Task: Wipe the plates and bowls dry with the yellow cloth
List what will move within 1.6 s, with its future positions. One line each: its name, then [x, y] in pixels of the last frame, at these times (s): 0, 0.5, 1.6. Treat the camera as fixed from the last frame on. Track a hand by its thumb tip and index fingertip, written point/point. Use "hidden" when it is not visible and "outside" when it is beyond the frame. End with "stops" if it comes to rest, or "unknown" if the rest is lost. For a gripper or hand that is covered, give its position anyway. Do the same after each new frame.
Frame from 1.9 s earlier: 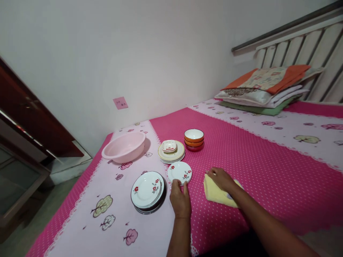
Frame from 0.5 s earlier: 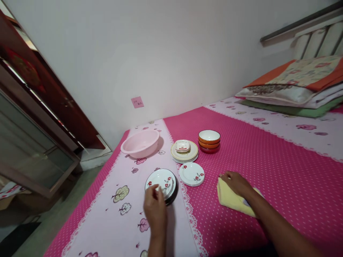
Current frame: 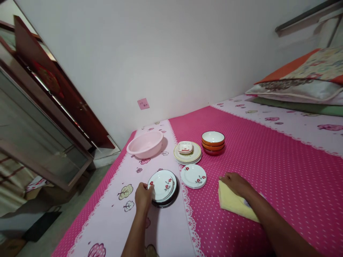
small white plate with red flowers: [161, 184] [150, 178] [188, 178]
left hand: [152, 184]/[148, 187] [143, 176]/[141, 178] [171, 173]/[187, 165]
right hand: [220, 176]/[227, 183] [218, 177]/[227, 181] [229, 183]/[230, 186]

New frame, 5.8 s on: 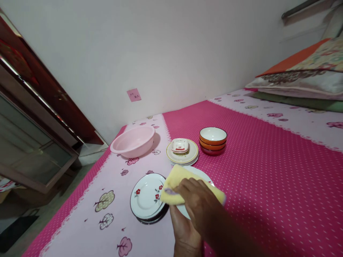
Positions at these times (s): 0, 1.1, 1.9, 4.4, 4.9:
yellow cloth: [185, 183] [216, 211] [181, 186] [179, 204] [191, 189]
small white plate with red flowers: [193, 193] [181, 189] [165, 192] hidden [175, 195]
left hand: [173, 190]/[182, 183] [167, 182]/[163, 178] [144, 189]/[155, 176] unknown
right hand: [180, 197]/[173, 198] [191, 187]/[187, 183] [183, 198]/[170, 185] [186, 220]/[174, 224] [195, 207]/[184, 199]

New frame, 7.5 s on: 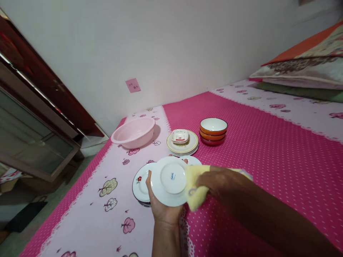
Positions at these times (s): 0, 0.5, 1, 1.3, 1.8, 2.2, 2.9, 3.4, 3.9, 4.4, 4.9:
yellow cloth: hidden [217, 204] [224, 212] [244, 202] [253, 195] [239, 184] [236, 168] [234, 168] [237, 175] [230, 179] [217, 172]
small white plate with red flowers: [171, 181] [178, 180] [190, 183] [195, 178] [207, 181] [198, 168] [187, 168] stops
left hand: [152, 169]/[170, 156] [158, 168]/[174, 160] [189, 168]/[181, 164] [188, 174]/[181, 171] [196, 175]/[188, 171] [189, 170]/[184, 174] [183, 171]/[176, 176] [186, 178]/[180, 179] [201, 178]/[202, 188] [194, 181]/[201, 180] [201, 175]/[210, 180]

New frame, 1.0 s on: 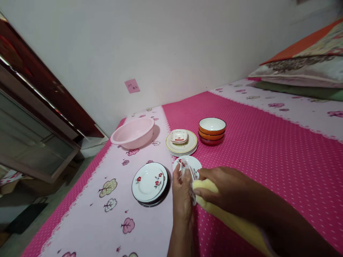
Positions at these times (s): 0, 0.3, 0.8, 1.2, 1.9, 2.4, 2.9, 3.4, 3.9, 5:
yellow cloth: [222, 211] [241, 201] [251, 194] [237, 183] [235, 167] [232, 167] [235, 174] [228, 178] [216, 172] [218, 178]
small white plate with red flowers: [189, 183] [194, 177] [206, 180] [197, 168] [186, 167] stops
left hand: [188, 168]/[180, 164] [187, 174]/[180, 171] [195, 175]/[187, 171] [188, 170]/[183, 174] [182, 171]/[175, 176] [185, 178]/[180, 179] [199, 178]/[201, 187] [193, 181]/[200, 180] [200, 175]/[209, 180] [206, 178]/[204, 171]
right hand: [201, 189]/[202, 190] [209, 173]/[214, 183] [218, 171]/[226, 179] [215, 158]/[218, 165] [227, 143]/[225, 148] [226, 143]/[223, 150] [219, 151]/[222, 158] [212, 161]/[215, 163] [212, 160]/[213, 164] [208, 169]/[204, 163]

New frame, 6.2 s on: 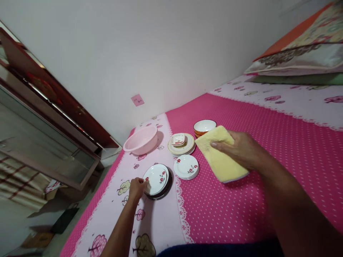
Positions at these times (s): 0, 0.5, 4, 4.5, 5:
yellow cloth: [222, 155] [219, 160] [191, 164] [175, 164] [181, 184]
small white plate with red flowers: [155, 178] [152, 178] [190, 177] [198, 177] [181, 181]
left hand: [147, 178]/[145, 182] [146, 173]/[144, 175] [179, 168]/[183, 158] [186, 171]/[190, 165] [175, 166]/[185, 163]
right hand: [212, 144]/[214, 143] [212, 149]/[211, 148] [197, 175]/[188, 172] [180, 174]/[171, 170] [187, 184]/[172, 179]

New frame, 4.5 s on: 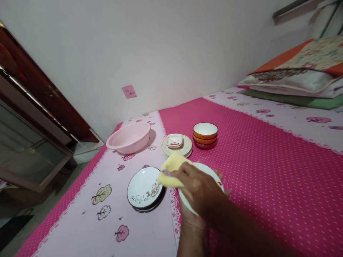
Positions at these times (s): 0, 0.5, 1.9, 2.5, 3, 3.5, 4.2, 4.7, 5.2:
yellow cloth: [176, 171] [188, 200] [205, 160] [200, 151] [192, 172] [212, 158] [192, 181] [199, 166] [195, 180]
small white plate with red flowers: [202, 188] [181, 192] [194, 169] [196, 174] [186, 173] stops
left hand: [186, 179]/[194, 173] [173, 173]/[187, 170] [200, 176]/[188, 161] [179, 169]/[185, 157] [164, 170]/[180, 162] [167, 171]/[174, 163] [171, 173]/[179, 163] [170, 171]/[177, 159] [164, 172]/[180, 164]
right hand: [183, 184]/[170, 178] [195, 200]/[176, 193] [207, 156]/[202, 151] [204, 162]/[188, 155] [190, 183]/[187, 192] [213, 166]/[206, 171] [187, 188]/[184, 195] [201, 173]/[194, 176] [188, 192]/[181, 197]

